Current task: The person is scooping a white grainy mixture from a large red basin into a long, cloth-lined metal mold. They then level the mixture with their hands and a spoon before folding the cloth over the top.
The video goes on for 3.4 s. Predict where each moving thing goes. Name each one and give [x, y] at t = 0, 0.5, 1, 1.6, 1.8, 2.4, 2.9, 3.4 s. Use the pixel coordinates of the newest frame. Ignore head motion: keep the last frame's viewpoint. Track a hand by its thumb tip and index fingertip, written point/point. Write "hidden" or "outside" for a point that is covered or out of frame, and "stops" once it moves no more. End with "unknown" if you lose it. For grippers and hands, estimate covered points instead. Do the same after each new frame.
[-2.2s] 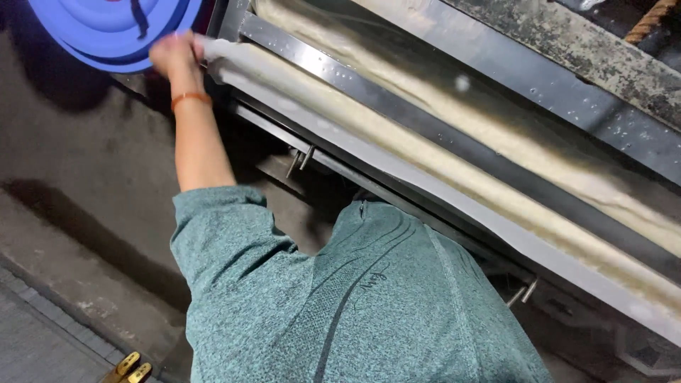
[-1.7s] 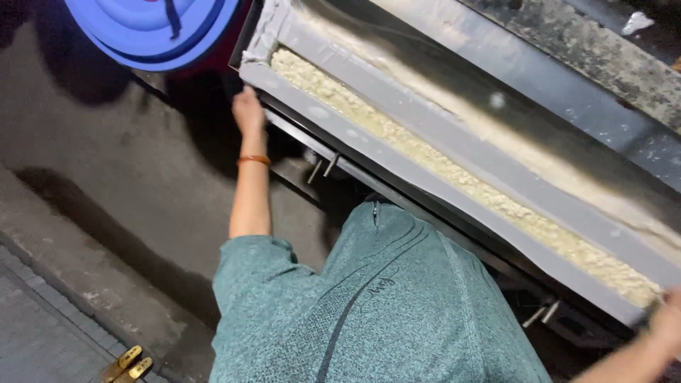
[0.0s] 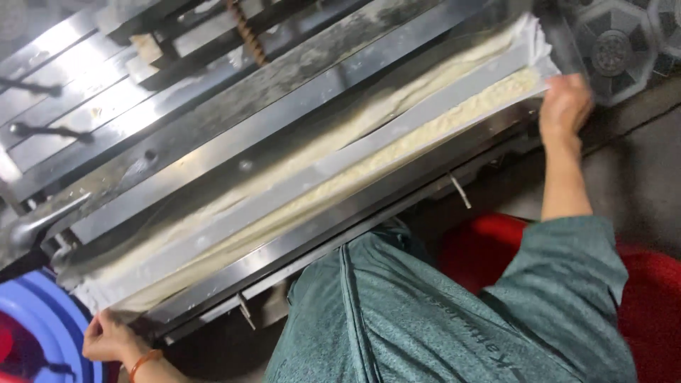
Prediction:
white mold-lining cloth: [325, 191] [344, 187] [354, 183] [365, 175] [377, 168] [384, 174] [391, 178] [388, 172]
left hand: [105, 313]/[100, 308] [105, 309]/[98, 312] [139, 278]/[134, 269] [534, 72]/[549, 61] [536, 69]/[542, 63] [539, 64]/[539, 67] [485, 66]/[482, 69] [502, 90]/[492, 91]
right hand: [552, 81]/[547, 80] [552, 34]/[542, 30] [591, 117]/[597, 111] [555, 92]/[547, 93] [573, 91]/[568, 87] [548, 109]/[546, 106] [525, 69]/[523, 59] [579, 56]/[578, 53]

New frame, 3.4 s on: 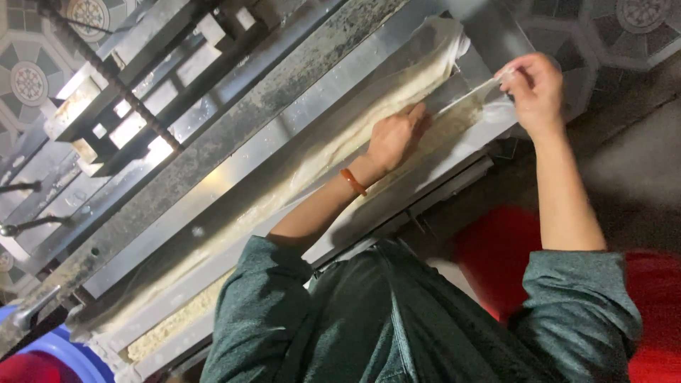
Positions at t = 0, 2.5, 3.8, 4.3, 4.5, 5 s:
white mold-lining cloth: [319, 218] [233, 268] [271, 234] [283, 230] [285, 230] [297, 212]
left hand: [426, 122]/[417, 123] [104, 362]/[110, 352] [134, 359]/[130, 362] [132, 361]/[129, 364] [125, 371]/[126, 371] [125, 363]/[111, 365]
right hand: [509, 71]/[506, 70] [349, 154]/[352, 150] [239, 275]/[250, 273] [380, 173]/[372, 173] [513, 103]/[508, 96] unknown

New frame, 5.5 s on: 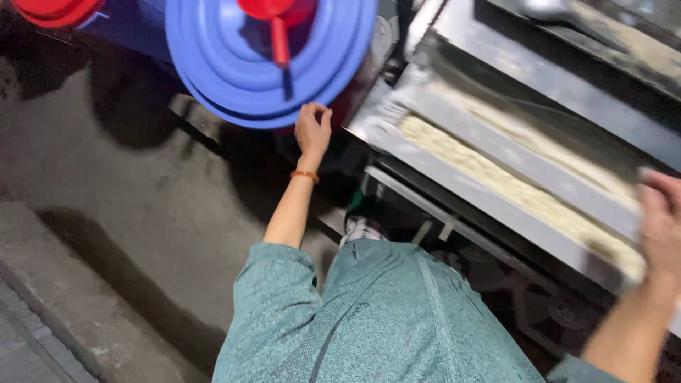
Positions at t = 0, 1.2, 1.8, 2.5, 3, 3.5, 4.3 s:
round blue plastic lid: [271, 27] [263, 2] [136, 37] [193, 137] [157, 84] [127, 11] outside
red plastic scoop: [271, 9] outside [329, 19] [303, 84] [277, 68] [257, 29] [426, 62]
left hand: [328, 111]/[324, 113] [298, 126]/[285, 84] [132, 121]/[103, 115] [188, 183]/[170, 180] [149, 158]/[123, 153] [171, 73]/[131, 55] [272, 58]/[276, 28]
right hand: [642, 191]/[646, 176] outside [344, 49]/[371, 28] [323, 102]/[322, 84] [308, 79]/[310, 76] [293, 66]/[293, 68] [426, 122]/[431, 112]

